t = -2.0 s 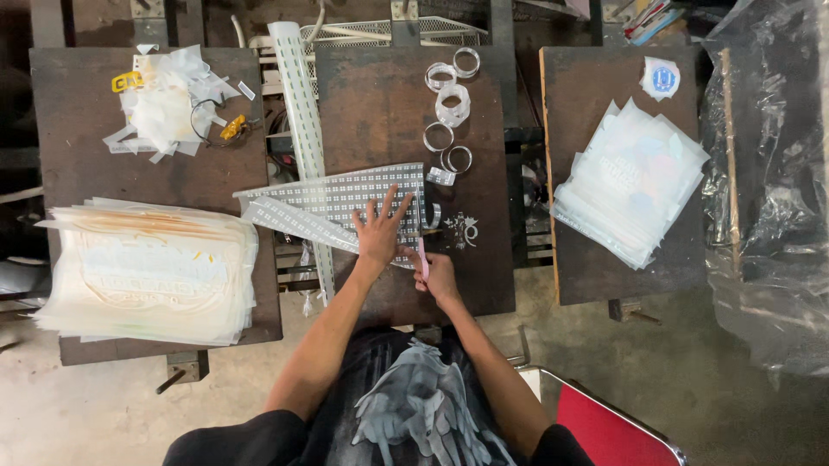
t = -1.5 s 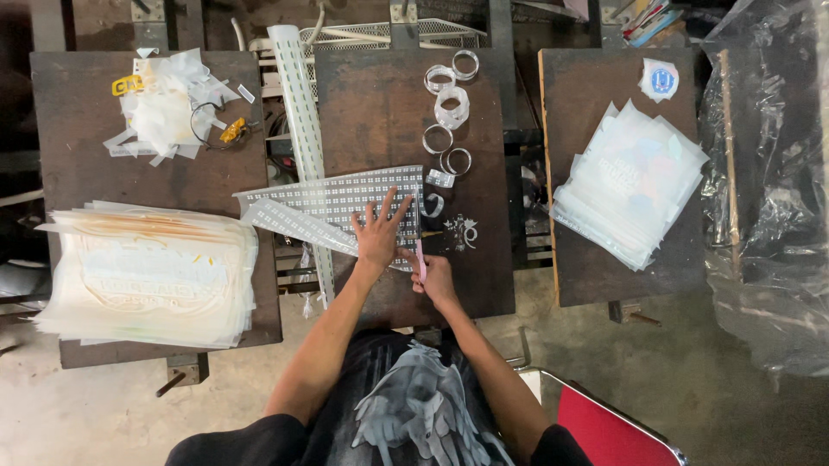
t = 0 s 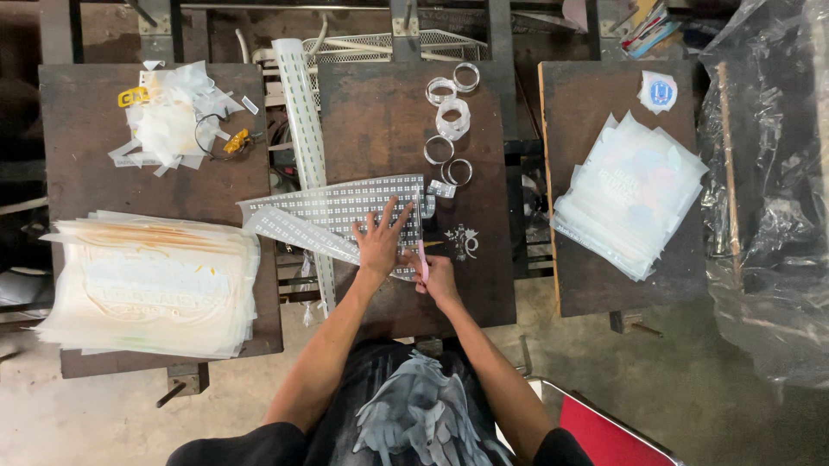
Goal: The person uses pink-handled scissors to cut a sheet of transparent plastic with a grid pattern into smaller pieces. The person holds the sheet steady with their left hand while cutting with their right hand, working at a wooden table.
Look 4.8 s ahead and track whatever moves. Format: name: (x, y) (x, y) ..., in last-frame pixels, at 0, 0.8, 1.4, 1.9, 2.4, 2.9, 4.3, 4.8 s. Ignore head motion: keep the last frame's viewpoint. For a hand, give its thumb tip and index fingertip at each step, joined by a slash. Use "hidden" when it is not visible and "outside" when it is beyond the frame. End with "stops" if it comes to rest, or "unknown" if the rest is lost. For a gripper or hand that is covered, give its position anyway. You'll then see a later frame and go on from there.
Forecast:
pink-handled scissors: (422, 254) (421, 245) (422, 239) (423, 231) (427, 231) (458, 242) (416, 339) (419, 339)
transparent plastic sheet with grid pattern: (347, 221) (346, 221) (346, 221) (346, 220) (348, 225) (345, 243) stops
left hand: (402, 264)/(410, 207) (404, 266)/(408, 208) (408, 269)/(410, 206) (407, 269)/(409, 207) (410, 271)/(407, 219) (411, 278)/(403, 236) (412, 297)/(411, 284) (410, 289)/(412, 287)
right hand: (403, 256)/(410, 269) (400, 245)/(408, 263) (404, 243)/(415, 259) (402, 235)/(415, 253) (407, 236)/(421, 252) (435, 246)/(451, 268) (391, 352)/(405, 377) (398, 350)/(411, 372)

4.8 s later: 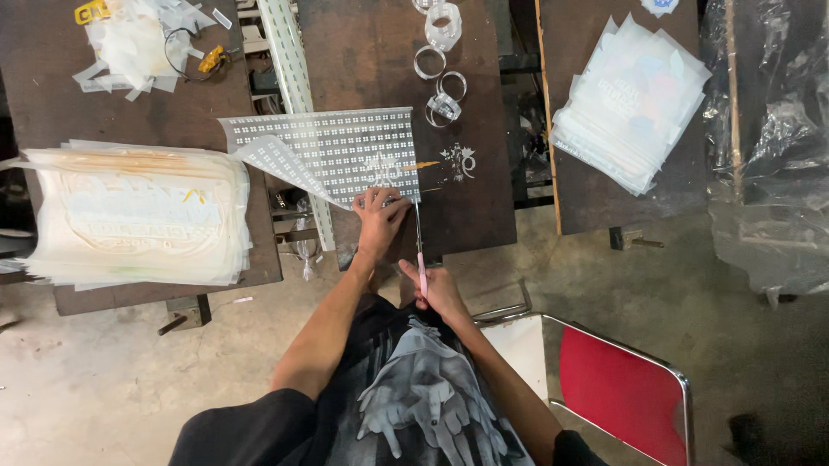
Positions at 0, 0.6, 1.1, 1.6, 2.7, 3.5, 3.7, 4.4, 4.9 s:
pink-handled scissors: (420, 254) (420, 252) (419, 252) (420, 248) (418, 238) (418, 235) (418, 235) (418, 231) (417, 228)
right hand: (398, 265)/(413, 287) (400, 264)/(414, 284) (399, 264)/(414, 283) (400, 259)/(411, 277) (398, 247)/(413, 268) (397, 245)/(412, 264) stops

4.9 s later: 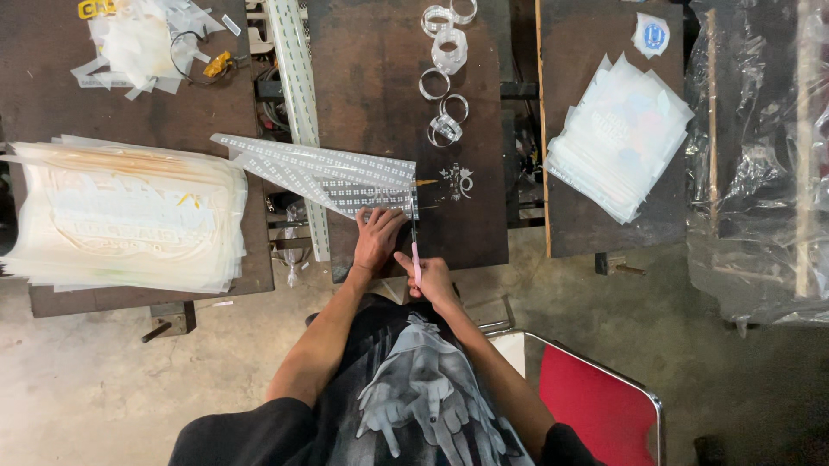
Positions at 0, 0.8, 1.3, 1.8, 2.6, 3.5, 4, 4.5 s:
pink-handled scissors: (414, 245) (414, 240) (415, 236) (416, 236) (413, 227) (414, 226) (413, 219) (413, 217)
transparent plastic sheet with grid pattern: (333, 180) (333, 178) (335, 177) (337, 172) (338, 169) stops
left hand: (401, 220)/(406, 217) (402, 222)/(406, 218) (403, 221)/(409, 218) (391, 195)/(396, 171) (404, 205)/(394, 151) (404, 205)/(392, 142) stops
right hand: (394, 255)/(408, 276) (394, 249)/(409, 272) (394, 247)/(409, 268) (395, 245)/(407, 264) (393, 236)/(407, 256) (394, 237)/(409, 257) (393, 227)/(406, 248) (394, 228)/(407, 248)

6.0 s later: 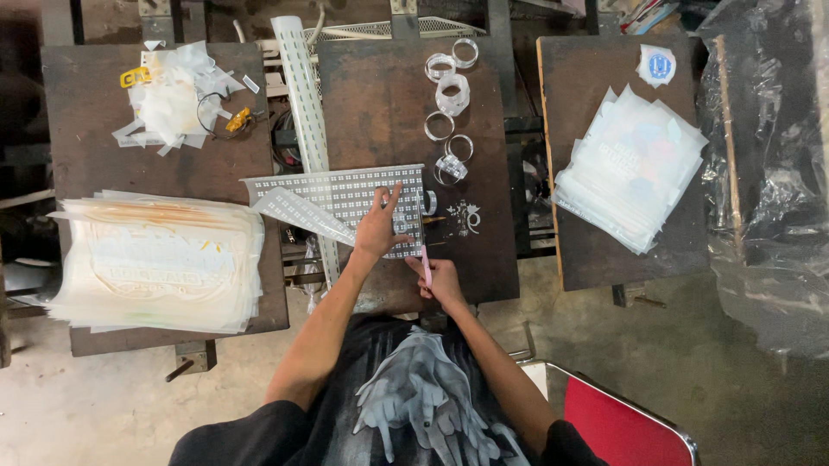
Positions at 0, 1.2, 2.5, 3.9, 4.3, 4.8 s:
pink-handled scissors: (425, 249) (422, 243) (425, 236) (419, 227) stops
left hand: (412, 243)/(399, 184) (410, 242)/(400, 183) (406, 243)/(398, 171) (391, 224)/(399, 168) (386, 216)/(398, 167) (386, 214)/(399, 168)
right hand: (404, 258)/(421, 277) (403, 250)/(416, 269) (407, 244)/(420, 260) (403, 234)/(413, 249) (403, 236)/(413, 249) (401, 232)/(408, 240)

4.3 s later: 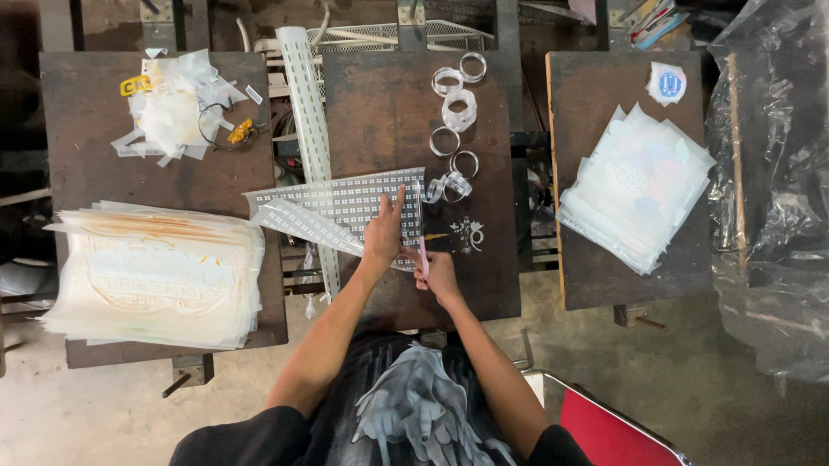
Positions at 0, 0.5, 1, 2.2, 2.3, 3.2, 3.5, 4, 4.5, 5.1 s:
pink-handled scissors: (422, 245) (422, 240) (423, 237) (423, 231) (422, 231) (423, 224) (425, 222) (448, 243) (444, 312) (420, 330)
transparent plastic sheet with grid pattern: (350, 211) (350, 209) (349, 210) (348, 210) (348, 210) (348, 210) (350, 217) (347, 244) (347, 237) (346, 228)
left hand: (389, 233)/(403, 184) (388, 231)/(403, 186) (390, 234)/(403, 185) (401, 253)/(402, 188) (398, 249)/(402, 187) (404, 255)/(401, 188) (398, 255)/(401, 192) (410, 282)/(391, 210) (410, 266)/(395, 220) (411, 276)/(399, 232)
right hand: (406, 253)/(415, 267) (404, 250)/(411, 259) (407, 249)/(412, 256) (404, 233)/(416, 253) (403, 233)/(416, 253) (402, 228)/(415, 246) (406, 229)/(419, 246) (428, 249)/(439, 270) (427, 316)/(434, 346) (402, 342)/(414, 366)

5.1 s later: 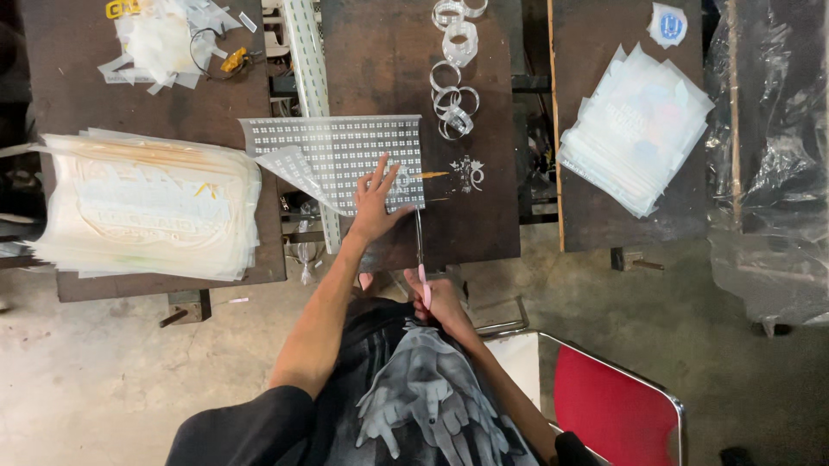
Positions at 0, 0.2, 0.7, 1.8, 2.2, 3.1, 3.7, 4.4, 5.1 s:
pink-handled scissors: (421, 263) (423, 261) (424, 261) (424, 260) (424, 260) (423, 256) (423, 251) (423, 245) (423, 244)
right hand: (403, 274)/(414, 299) (405, 268)/(418, 295) (404, 270)/(420, 293) (404, 270)/(420, 292) (403, 272)/(419, 292) (402, 266)/(419, 285) (400, 263)/(416, 282) (401, 256)/(417, 276) (400, 252)/(416, 272)

